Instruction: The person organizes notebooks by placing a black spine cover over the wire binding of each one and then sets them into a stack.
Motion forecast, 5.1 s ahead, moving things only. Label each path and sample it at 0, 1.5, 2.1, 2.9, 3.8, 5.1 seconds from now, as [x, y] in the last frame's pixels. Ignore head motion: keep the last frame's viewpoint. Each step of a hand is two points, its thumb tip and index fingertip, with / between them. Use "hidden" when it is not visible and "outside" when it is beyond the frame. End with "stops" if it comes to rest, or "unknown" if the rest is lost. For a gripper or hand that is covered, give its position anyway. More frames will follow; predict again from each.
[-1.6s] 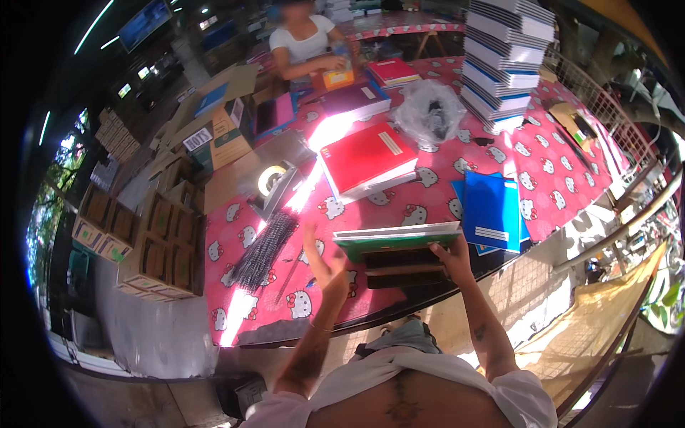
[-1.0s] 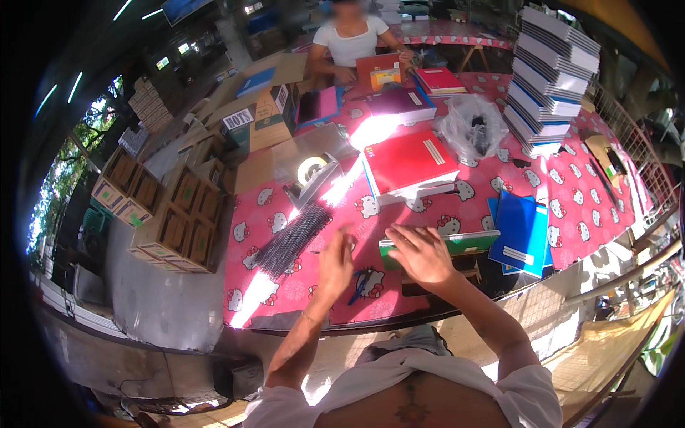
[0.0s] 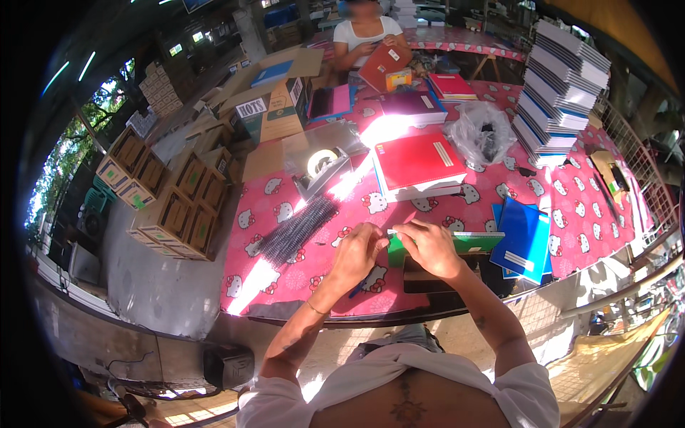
black spiral coil: [361, 236] [363, 217] [368, 223] [375, 228] [385, 228] [386, 228]
left hand: [383, 238]/[377, 233] [382, 218]/[384, 219] [388, 229]/[386, 221] [392, 230]/[391, 224] [398, 234]/[391, 230] [394, 236]/[391, 226]
right hand: [401, 236]/[398, 230] [402, 218]/[395, 214] [401, 224]/[397, 219] [415, 235]/[409, 228] [415, 237]/[407, 228] [423, 245]/[417, 227]

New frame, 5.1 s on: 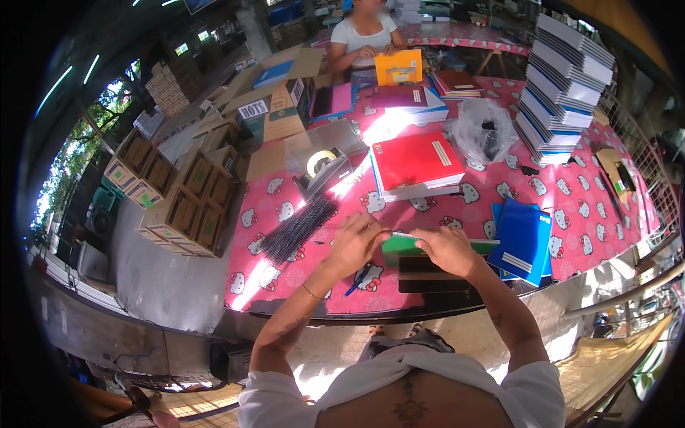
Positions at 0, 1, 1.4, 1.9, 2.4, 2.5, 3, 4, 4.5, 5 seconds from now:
green notebook: [437, 247] [435, 245] [435, 243] [434, 242] [438, 242] [435, 244] [437, 247] [418, 243] stops
black spiral coil: [377, 230] [383, 229] [380, 226] [388, 225] [403, 223] [404, 228] [427, 233] [417, 231] [427, 228] [434, 226]
left hand: [387, 238]/[384, 228] [389, 233]/[383, 229] [416, 267]/[395, 238] [416, 254]/[399, 222] [433, 260]/[420, 226] [431, 265]/[422, 238] [426, 242]/[417, 214] [444, 267]/[444, 231] [465, 268]/[466, 227] [475, 278]/[477, 236]
right hand: [416, 247]/[410, 229] [432, 241]/[425, 231] [434, 241]/[426, 230] [432, 240]/[426, 227] [444, 246]/[438, 212] [468, 245]/[475, 207] [461, 251]/[456, 238] [456, 249]/[453, 238] [456, 251]/[453, 240] [459, 250]/[456, 244]

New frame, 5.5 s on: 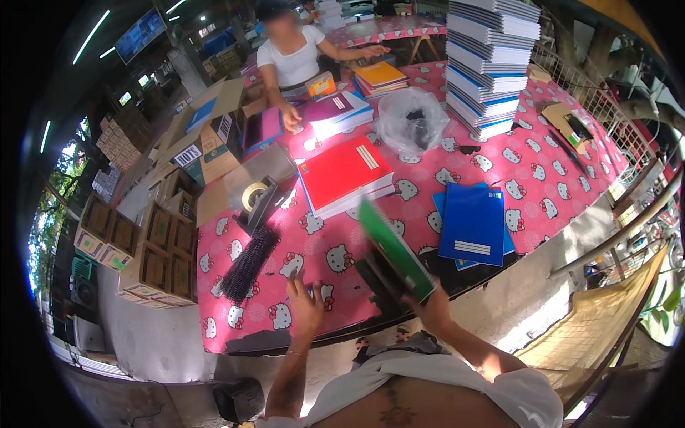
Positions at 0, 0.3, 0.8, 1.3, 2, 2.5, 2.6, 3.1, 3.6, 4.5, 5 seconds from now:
green notebook: [396, 251] [381, 256] [376, 247] [382, 244] [482, 225] stops
red notebook: [344, 171] [344, 171] [344, 171] [344, 171] [344, 171] [347, 163] [345, 164] [336, 166] [343, 164] [398, 226] [369, 245]
blue-handled pliers: [311, 292] [306, 291] [324, 286] [312, 269] [300, 285] stops
black spiral coil: [400, 242] [382, 249] [376, 234] [384, 231] [450, 220] stops
left hand: [322, 285]/[302, 269] [311, 300]/[302, 283] [311, 282]/[326, 275] [313, 275]/[313, 263] [345, 199]/[343, 190] [346, 188]/[346, 184] [347, 188]/[346, 185] [344, 186]/[344, 183] [346, 181]/[345, 179] [368, 208]/[374, 196] [339, 246]/[343, 226]
right hand: [405, 293]/[414, 277] [362, 297]/[351, 286] [330, 249]/[328, 241] [338, 249]/[335, 241] [418, 251]/[425, 222] [389, 238]/[390, 223] [387, 238]/[388, 224] [393, 181]/[390, 168] [396, 166]/[400, 164] [422, 247]/[422, 235] [396, 257]/[403, 237]

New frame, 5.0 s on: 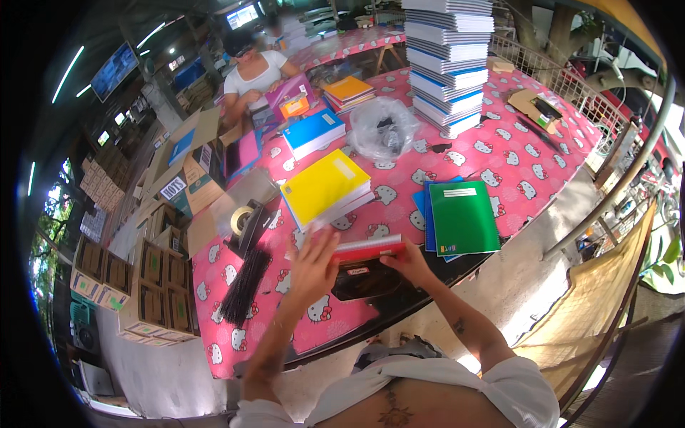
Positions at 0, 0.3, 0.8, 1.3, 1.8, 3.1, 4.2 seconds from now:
red notebook: [353, 251] [335, 255] [341, 254] [341, 254] [361, 249] stops
black spiral coil: hidden hidden hidden hidden [262, 275] [271, 270] [278, 255]
blue notebooks: [426, 214] [426, 214] [418, 215] [415, 213] [425, 229] stops
left hand: [324, 256]/[325, 236] [293, 282]/[282, 266] [257, 283]/[251, 278] [262, 288]/[253, 276] [264, 271]/[256, 262] [288, 262]/[286, 256] [299, 260]/[296, 245]
right hand: [380, 259]/[385, 240] [384, 249]/[391, 229] [424, 251]/[424, 227] [438, 248]/[435, 222] [306, 257]/[302, 251] stops

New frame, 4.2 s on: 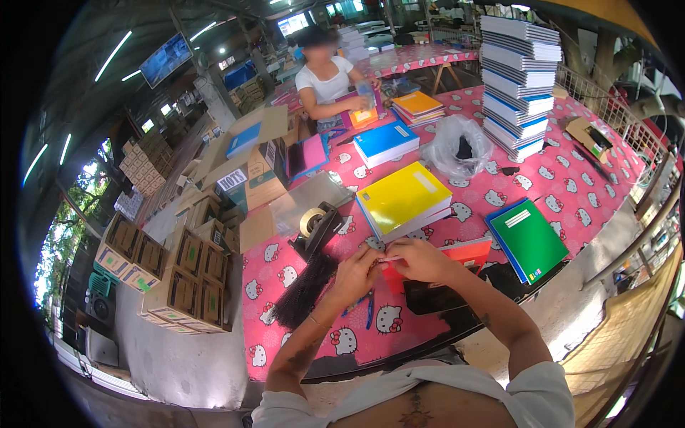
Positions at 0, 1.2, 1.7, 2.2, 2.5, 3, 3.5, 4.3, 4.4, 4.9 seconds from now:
red notebook: [441, 260] [427, 266] [430, 264] [430, 264] [427, 262] [444, 261] [437, 264] [421, 264] [421, 266] [415, 266]
black spiral coil: [362, 260] [374, 260] [382, 255] [390, 253] [397, 253] [423, 257] [423, 256] [401, 251] [406, 254] [412, 253]
left hand: [383, 267]/[382, 251] [410, 287]/[388, 261] [414, 283]/[390, 253] [418, 278]/[393, 249] [427, 285]/[410, 254] [417, 265]/[408, 245] [420, 261]/[414, 256] [443, 270]/[431, 239] [451, 276]/[441, 244] [461, 273]/[448, 239]
right hand: [393, 262]/[390, 257] [417, 260]/[414, 256] [433, 258]/[427, 248] [430, 259]/[427, 252] [430, 260]/[426, 250] [464, 260]/[464, 222] [461, 264]/[451, 250] [457, 263]/[449, 253] stops

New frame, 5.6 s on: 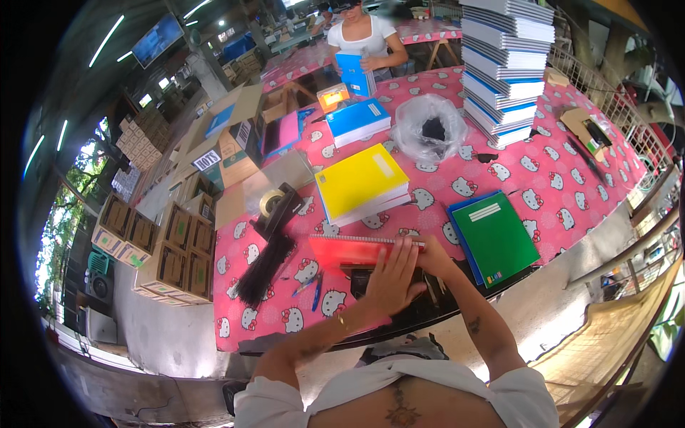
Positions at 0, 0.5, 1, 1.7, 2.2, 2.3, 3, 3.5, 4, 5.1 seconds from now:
red notebook: [364, 253] [407, 268] [401, 261] [405, 258] [401, 257] [438, 231] [492, 240] stops
yellow notebook: [362, 181] [362, 181] [362, 181] [362, 181] [362, 181] [362, 181] [360, 172] [361, 176] [359, 174] [403, 233]
blue-handled pliers: [312, 287] [319, 287] [340, 287] [336, 278] [315, 288] stops
black spiral coil: [366, 240] [407, 265] [397, 249] [400, 250] [407, 243] [467, 195] [460, 237] [460, 237] [460, 237] hidden
left hand: [424, 280]/[408, 242] [327, 297]/[312, 279] [321, 285]/[335, 281] [320, 272]/[338, 270] [314, 291]/[317, 281] [316, 280]/[317, 270] [358, 200]/[358, 194] [359, 201]/[360, 195] [355, 191]/[357, 188] [369, 224]/[380, 208]
right hand: [403, 257]/[398, 244] [383, 321]/[380, 305] [351, 257]/[344, 245] [346, 253]/[348, 249] [411, 250]/[406, 237] [476, 227]/[472, 209] [402, 281]/[398, 258] [409, 195]/[416, 182] [404, 181]/[414, 177] [431, 253]/[430, 242]

